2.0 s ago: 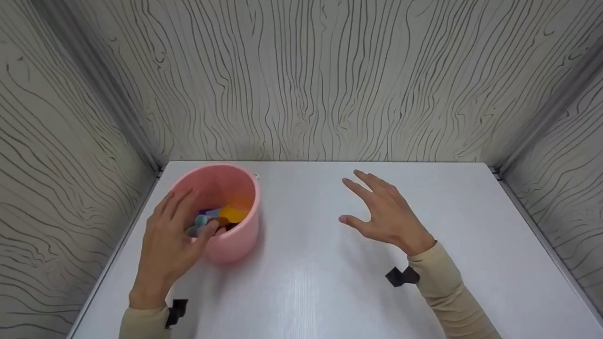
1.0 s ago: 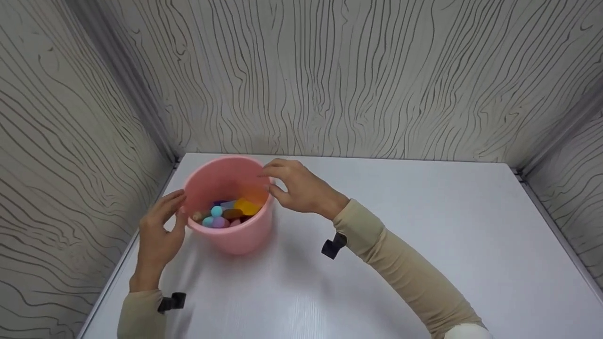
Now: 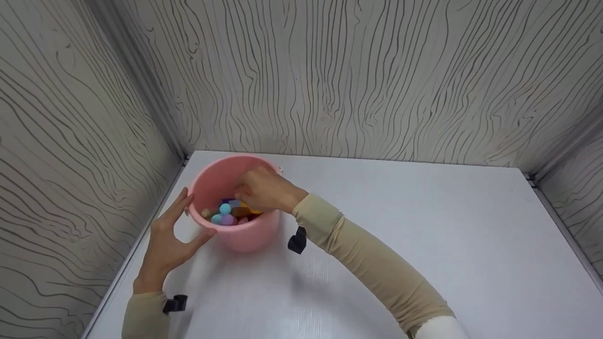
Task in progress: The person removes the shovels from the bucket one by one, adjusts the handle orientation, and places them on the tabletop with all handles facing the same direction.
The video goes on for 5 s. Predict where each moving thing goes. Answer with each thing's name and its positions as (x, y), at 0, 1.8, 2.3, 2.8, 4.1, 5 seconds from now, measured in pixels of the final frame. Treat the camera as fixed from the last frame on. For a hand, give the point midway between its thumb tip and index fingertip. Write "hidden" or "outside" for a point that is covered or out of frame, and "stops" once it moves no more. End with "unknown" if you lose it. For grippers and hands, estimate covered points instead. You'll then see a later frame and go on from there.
yellow shovel with wooden handle: (248, 210) hidden hidden hidden (293, 176) (313, 206)

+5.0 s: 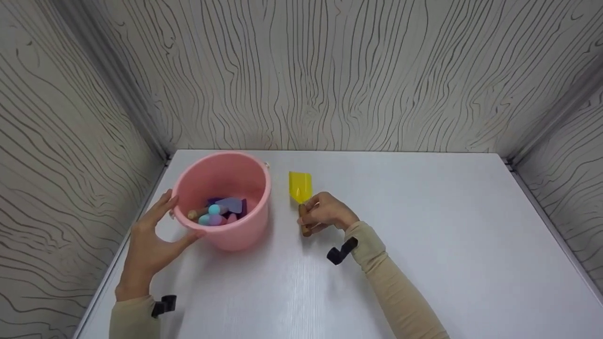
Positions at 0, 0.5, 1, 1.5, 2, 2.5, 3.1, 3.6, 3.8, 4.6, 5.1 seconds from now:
yellow shovel with wooden handle: (301, 202) (304, 213) (302, 212) stops
right hand: (308, 226) (309, 238) (308, 236) (311, 229) (288, 198) (239, 196) (220, 212) (225, 214) (225, 213) (235, 212) (231, 213)

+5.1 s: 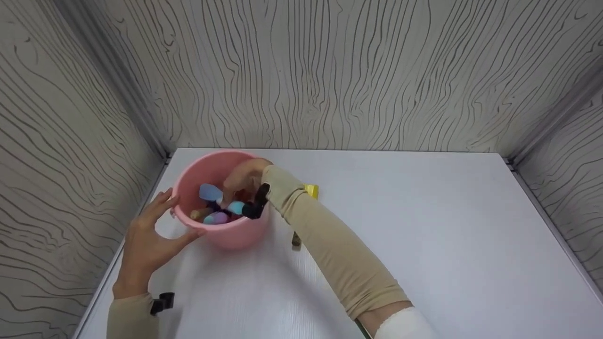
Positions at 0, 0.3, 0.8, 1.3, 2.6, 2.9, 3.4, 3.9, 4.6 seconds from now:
light blue toy shovel: (222, 201) (221, 194) (229, 178) (259, 167) (323, 194) (329, 201) (333, 210) stops
right hand: (232, 212) (233, 210) (242, 199) (268, 189) (326, 215) (332, 221) (336, 229) (337, 231) (341, 235)

